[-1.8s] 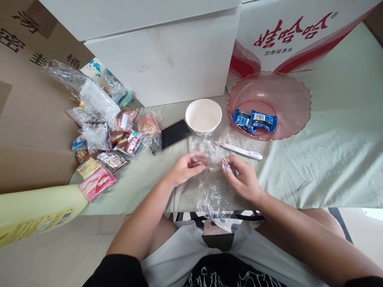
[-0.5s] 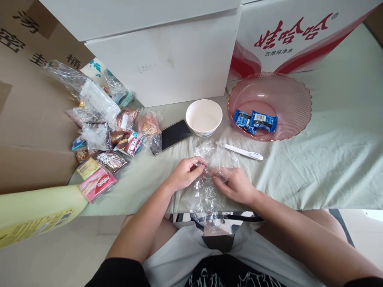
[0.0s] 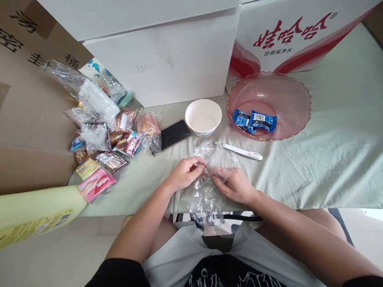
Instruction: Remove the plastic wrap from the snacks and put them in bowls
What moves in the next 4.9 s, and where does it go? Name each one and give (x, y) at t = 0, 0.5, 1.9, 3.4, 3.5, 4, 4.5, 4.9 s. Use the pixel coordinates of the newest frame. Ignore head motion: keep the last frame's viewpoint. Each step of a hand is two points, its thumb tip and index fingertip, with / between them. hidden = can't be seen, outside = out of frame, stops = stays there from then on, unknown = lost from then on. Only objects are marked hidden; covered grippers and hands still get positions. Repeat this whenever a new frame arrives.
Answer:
clear plastic wrap: (208, 185) (207, 184) (203, 174) (208, 178) (208, 178) (208, 181) (209, 180) (208, 168)
left hand: (208, 168)/(207, 168) (205, 166)/(204, 165) (202, 169)/(200, 151) (200, 163)/(202, 167) (200, 165)/(202, 166) (201, 166)/(203, 167) (203, 167)/(204, 168) (196, 168)/(199, 163)
right hand: (214, 178)/(208, 178) (214, 180)/(207, 176) (216, 172)/(216, 159) (224, 163)/(221, 174) (228, 162)/(220, 174) (219, 165)/(219, 175) (221, 163)/(219, 175) (218, 168)/(217, 161)

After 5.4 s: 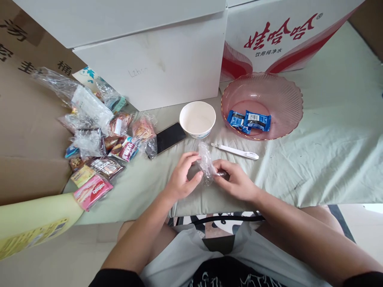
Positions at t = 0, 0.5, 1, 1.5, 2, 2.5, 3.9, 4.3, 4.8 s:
clear plastic wrap: (205, 163) (200, 173) (196, 168) (203, 164) (233, 133) (258, 107) stops
clear plastic wrap: (89, 143) (89, 143) (89, 143) (89, 143) (89, 143) (89, 143) (89, 143) (123, 191) (199, 152)
brown snack packets: (92, 141) (92, 141) (92, 141) (92, 141) (92, 141) (92, 141) (92, 141) (123, 191) (197, 153)
left hand: (200, 173)/(202, 162) (203, 171)/(200, 172) (194, 163)/(188, 165) (199, 167)/(196, 168) (248, 103)/(251, 105) (222, 96)/(227, 94) (96, 172)/(100, 161) (95, 198)/(85, 187) (191, 164)/(185, 146)
right hand: (214, 176)/(214, 176) (212, 178)/(210, 178) (223, 169)/(237, 179) (210, 181)/(227, 187) (211, 184)/(215, 192) (212, 180)/(215, 188) (230, 160)/(227, 161) (231, 155)/(226, 151) (225, 157)/(216, 152)

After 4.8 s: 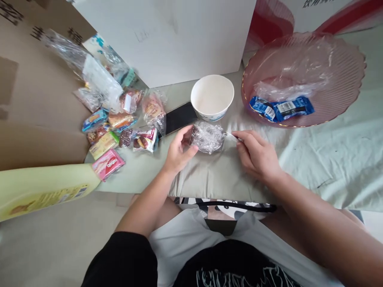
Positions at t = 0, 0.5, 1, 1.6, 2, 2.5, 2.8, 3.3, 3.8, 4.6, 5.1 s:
clear plastic wrap: (208, 137) (211, 142) (201, 149) (205, 156) (207, 161) (206, 156) (200, 155) (204, 150) (204, 152) (204, 153) (207, 156)
brown snack packets: (206, 138) (207, 142) (201, 149) (210, 157) (211, 162) (214, 158) (209, 156) (214, 151) stops
white utility knife: (245, 142) (237, 154) (254, 137) (260, 140) stops
left hand: (199, 148)/(194, 129) (204, 153)/(196, 134) (192, 153)/(186, 137) (191, 151)/(188, 141) (197, 150)/(195, 146) (181, 145)/(175, 146) (189, 143)/(187, 144) (173, 136)/(173, 141) (187, 142)/(188, 146) (185, 143)/(186, 151) (188, 144)/(189, 153)
right hand: (238, 144)/(229, 137) (229, 154)/(215, 148) (247, 143)/(239, 137) (226, 161)/(217, 142) (227, 160)/(217, 145) (240, 149)/(230, 147) (224, 164)/(215, 162) (247, 151)/(242, 152) (232, 154)/(225, 149) (229, 156)/(225, 154) (239, 161)/(231, 167)

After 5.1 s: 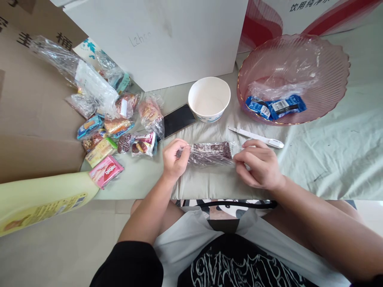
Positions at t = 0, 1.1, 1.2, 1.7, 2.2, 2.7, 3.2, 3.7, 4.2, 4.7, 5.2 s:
clear plastic wrap: (207, 155) (201, 165) (201, 165) (196, 174) (203, 171) (203, 166) (212, 167) (197, 185) (209, 164) (213, 155) (213, 151)
brown snack packets: (212, 152) (211, 155) (211, 155) (210, 156) (207, 156) (223, 153) (281, 82) stops
left hand: (188, 145)/(189, 154) (186, 170)/(176, 183) (179, 161)/(176, 177) (205, 166)/(203, 153) (193, 148)/(192, 157) (191, 143)/(184, 150) (194, 144)/(186, 153) (197, 176)/(187, 169) (186, 147)/(188, 157) (189, 141)/(197, 148) (170, 137)/(181, 153)
right hand: (239, 159)/(232, 165) (230, 155)/(225, 155) (229, 154)/(223, 151) (224, 159)/(220, 149) (219, 161)/(210, 154) (221, 163)/(217, 146) unknown

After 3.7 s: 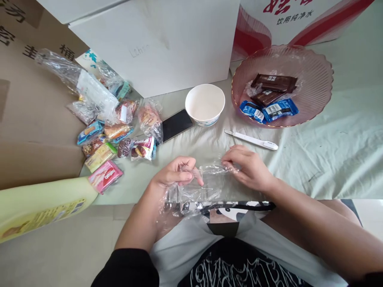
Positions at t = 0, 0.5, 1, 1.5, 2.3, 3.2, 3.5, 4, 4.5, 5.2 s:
clear plastic wrap: (194, 187) (206, 167) (210, 158) (210, 154) (198, 160) (205, 176) (205, 186) (210, 158) (209, 162) (209, 169)
left hand: (195, 178)/(185, 172) (184, 150)/(186, 160) (187, 145)/(195, 151) (169, 141)/(179, 156) (157, 152)/(169, 151) (184, 162)/(191, 147) (198, 175)/(207, 164) (181, 152)/(203, 146) (197, 153)/(197, 151) (197, 154)/(199, 157)
right hand: (224, 164)/(220, 163) (236, 150)/(234, 137) (230, 155)/(237, 122) (246, 140)/(241, 137) (237, 143)/(234, 140) (257, 136)/(257, 138) (213, 182)/(210, 168) (216, 159)/(221, 162) (223, 159)/(220, 161) (220, 162)/(218, 148)

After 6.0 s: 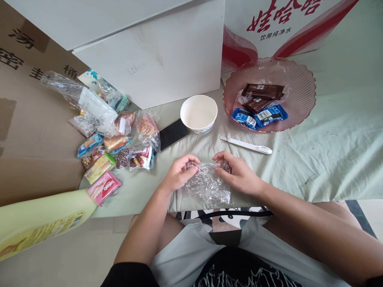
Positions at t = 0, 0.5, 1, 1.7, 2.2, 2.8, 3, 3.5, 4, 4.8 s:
clear plastic wrap: (207, 183) (207, 185) (206, 186) (206, 185) (206, 185) (206, 186) (206, 186) (206, 186) (206, 178) (203, 170)
left hand: (201, 168)/(199, 165) (201, 168)/(200, 166) (201, 168)/(200, 167) (200, 167)/(198, 165) (200, 167)/(199, 166) (201, 167)/(200, 166) (201, 167)/(200, 166) (201, 168)/(200, 164) (199, 165)/(194, 159) (194, 161)/(190, 161)
right hand: (216, 169)/(213, 162) (216, 170)/(212, 165) (215, 172)/(211, 168) (216, 171)/(211, 167) (216, 171)/(211, 167) (215, 172)/(210, 168) (215, 172)/(210, 169) (215, 172)/(210, 169) (212, 173)/(213, 150) (215, 171)/(213, 153)

